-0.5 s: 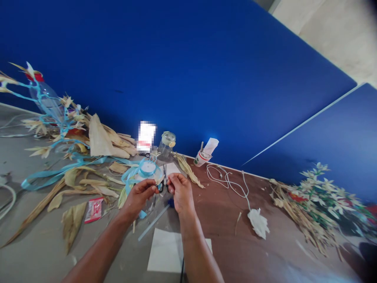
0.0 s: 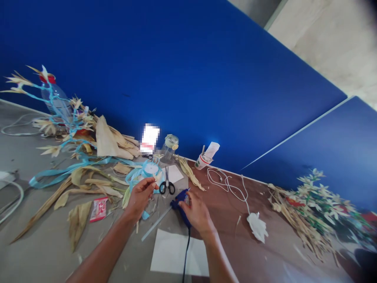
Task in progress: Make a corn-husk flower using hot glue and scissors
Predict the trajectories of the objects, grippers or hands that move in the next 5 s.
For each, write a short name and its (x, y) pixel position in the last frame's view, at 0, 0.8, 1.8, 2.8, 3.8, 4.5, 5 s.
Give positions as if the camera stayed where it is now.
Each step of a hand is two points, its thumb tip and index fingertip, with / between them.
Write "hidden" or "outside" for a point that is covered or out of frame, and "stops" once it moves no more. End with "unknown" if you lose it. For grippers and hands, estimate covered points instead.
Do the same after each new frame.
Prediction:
blue hot glue gun: (180, 201) (190, 198) (171, 199) (169, 201) (169, 200) (170, 200) (178, 197)
right hand: (182, 201)/(184, 192) (188, 202)/(185, 199) (164, 207)/(163, 205) (162, 208)/(164, 208) (163, 209)/(165, 209) (164, 210)/(164, 210) (178, 207)/(179, 203)

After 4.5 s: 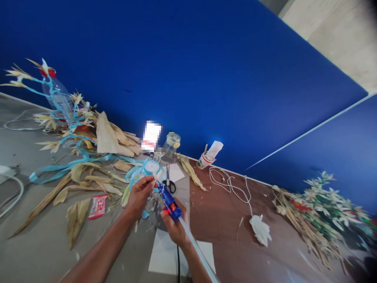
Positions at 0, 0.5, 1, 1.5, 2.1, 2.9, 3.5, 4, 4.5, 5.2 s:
blue hot glue gun: (170, 201) (178, 199) (179, 201) (183, 201) stops
small corn-husk flower: (157, 182) (156, 182) (156, 182) (159, 181) (160, 182) (160, 184) (161, 184) (162, 183) (166, 184) (167, 190)
left hand: (156, 182)/(155, 179) (156, 181)/(154, 179) (156, 182)/(155, 179) (160, 183)/(157, 181) (157, 184)/(158, 184) (156, 186)/(158, 186) (157, 187)/(158, 186) (161, 185)/(160, 182) (163, 188)/(166, 188) (164, 192)/(166, 196)
right hand: (164, 211)/(164, 210) (178, 207)/(180, 203) (185, 208)/(186, 200) (162, 179)/(161, 178) (161, 183)/(161, 183) (160, 185)/(161, 187) (161, 186)/(161, 187) (167, 183)/(165, 180) (167, 182)/(167, 184) (169, 183)/(170, 188)

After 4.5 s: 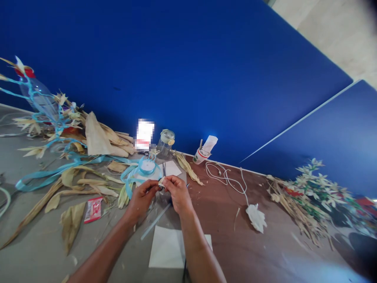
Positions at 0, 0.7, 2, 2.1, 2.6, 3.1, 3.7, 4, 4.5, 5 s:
small corn-husk flower: (161, 182) (163, 188) (158, 182) (156, 182) (156, 179) (155, 181) (155, 183) (160, 184) (162, 190) (161, 186)
left hand: (159, 187)/(162, 186) (161, 190)/(163, 194) (159, 185)/(159, 185) (157, 184)/(157, 183) (155, 184)/(157, 181) (155, 183)/(157, 180) (156, 184)/(158, 182) (160, 187)/(161, 189) (162, 192)/(164, 195) (161, 189)/(162, 192)
right hand: (163, 180)/(162, 182) (165, 181)/(166, 186) (159, 186)/(158, 183) (159, 186)/(158, 181) (155, 185)/(152, 188) (155, 186)/(149, 188) (169, 179)/(165, 179) (161, 184)/(162, 184) (163, 184)/(164, 187) (170, 174)/(167, 183)

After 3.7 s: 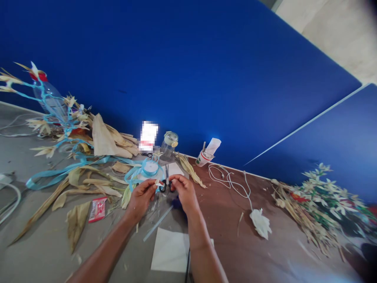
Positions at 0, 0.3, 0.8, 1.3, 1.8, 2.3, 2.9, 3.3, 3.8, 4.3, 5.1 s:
small corn-husk flower: (158, 184) (163, 186) (165, 192) (164, 188) (164, 189) (159, 184) (147, 176) (148, 177) (148, 177) (152, 179) (152, 177)
left hand: (160, 185)/(161, 184) (163, 189)/(164, 191) (165, 194)/(166, 196) (164, 191)/(165, 193) (164, 191)/(166, 194) (159, 186)/(160, 187) (148, 178)/(151, 177) (149, 177)/(151, 181) (150, 179)/(150, 183) (153, 181)/(154, 183) (153, 182)/(154, 183)
right hand: (172, 180)/(168, 180) (164, 185)/(165, 185) (166, 185)/(167, 189) (173, 176)/(170, 184) (163, 185)/(166, 187) (170, 179)/(168, 180) (164, 182)/(160, 181) (150, 187)/(147, 190) (157, 181)/(155, 183) (167, 182)/(165, 179) (161, 193)/(160, 191)

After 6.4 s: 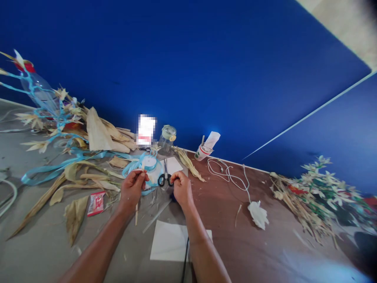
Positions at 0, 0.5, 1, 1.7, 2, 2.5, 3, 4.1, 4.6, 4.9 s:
small corn-husk flower: (144, 171) (142, 170) (141, 170) (141, 170) (145, 174) (144, 173) (170, 173) stops
left hand: (146, 173)/(145, 173) (145, 172)/(145, 173) (143, 172)/(144, 172) (143, 172)/(144, 173) (145, 173)/(146, 174) (146, 175)/(148, 175) (151, 181)/(151, 179) (146, 180)/(152, 178) (149, 180)/(150, 170) (149, 180)/(147, 174)
right hand: (177, 181)/(171, 179) (172, 174)/(169, 170) (166, 174)/(166, 180) (158, 174)/(155, 175) (154, 177)/(156, 179) (161, 177)/(161, 178) (169, 177)/(170, 168) (172, 178)/(171, 169) stops

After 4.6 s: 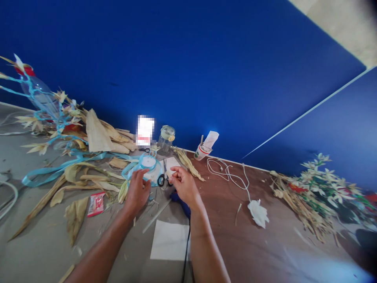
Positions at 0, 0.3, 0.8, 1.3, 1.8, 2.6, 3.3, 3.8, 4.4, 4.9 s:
small corn-husk flower: (170, 173) (170, 173) (169, 174) (168, 174) (162, 176) (164, 174) (159, 177) (155, 179) (166, 173) (159, 180)
narrow corn-husk petal: hidden (141, 177) (150, 178) (152, 180) (154, 177) (154, 176) (156, 179) (152, 177) hidden hidden
left hand: (148, 180)/(150, 171) (148, 180)/(147, 174) (153, 180)/(153, 175) (155, 180)/(153, 174) (157, 180)/(155, 172) (154, 179)/(152, 169) (158, 179)/(158, 177) (155, 177)/(154, 179) (151, 180)/(153, 180) (153, 176)/(157, 175)
right hand: (171, 178)/(170, 170) (171, 177)/(169, 170) (170, 178)/(169, 170) (170, 179)/(168, 171) (161, 177)/(163, 179) (167, 178)/(167, 179) (159, 179)/(161, 180) (156, 181)/(158, 181) (166, 177)/(166, 175) (161, 183)/(161, 173)

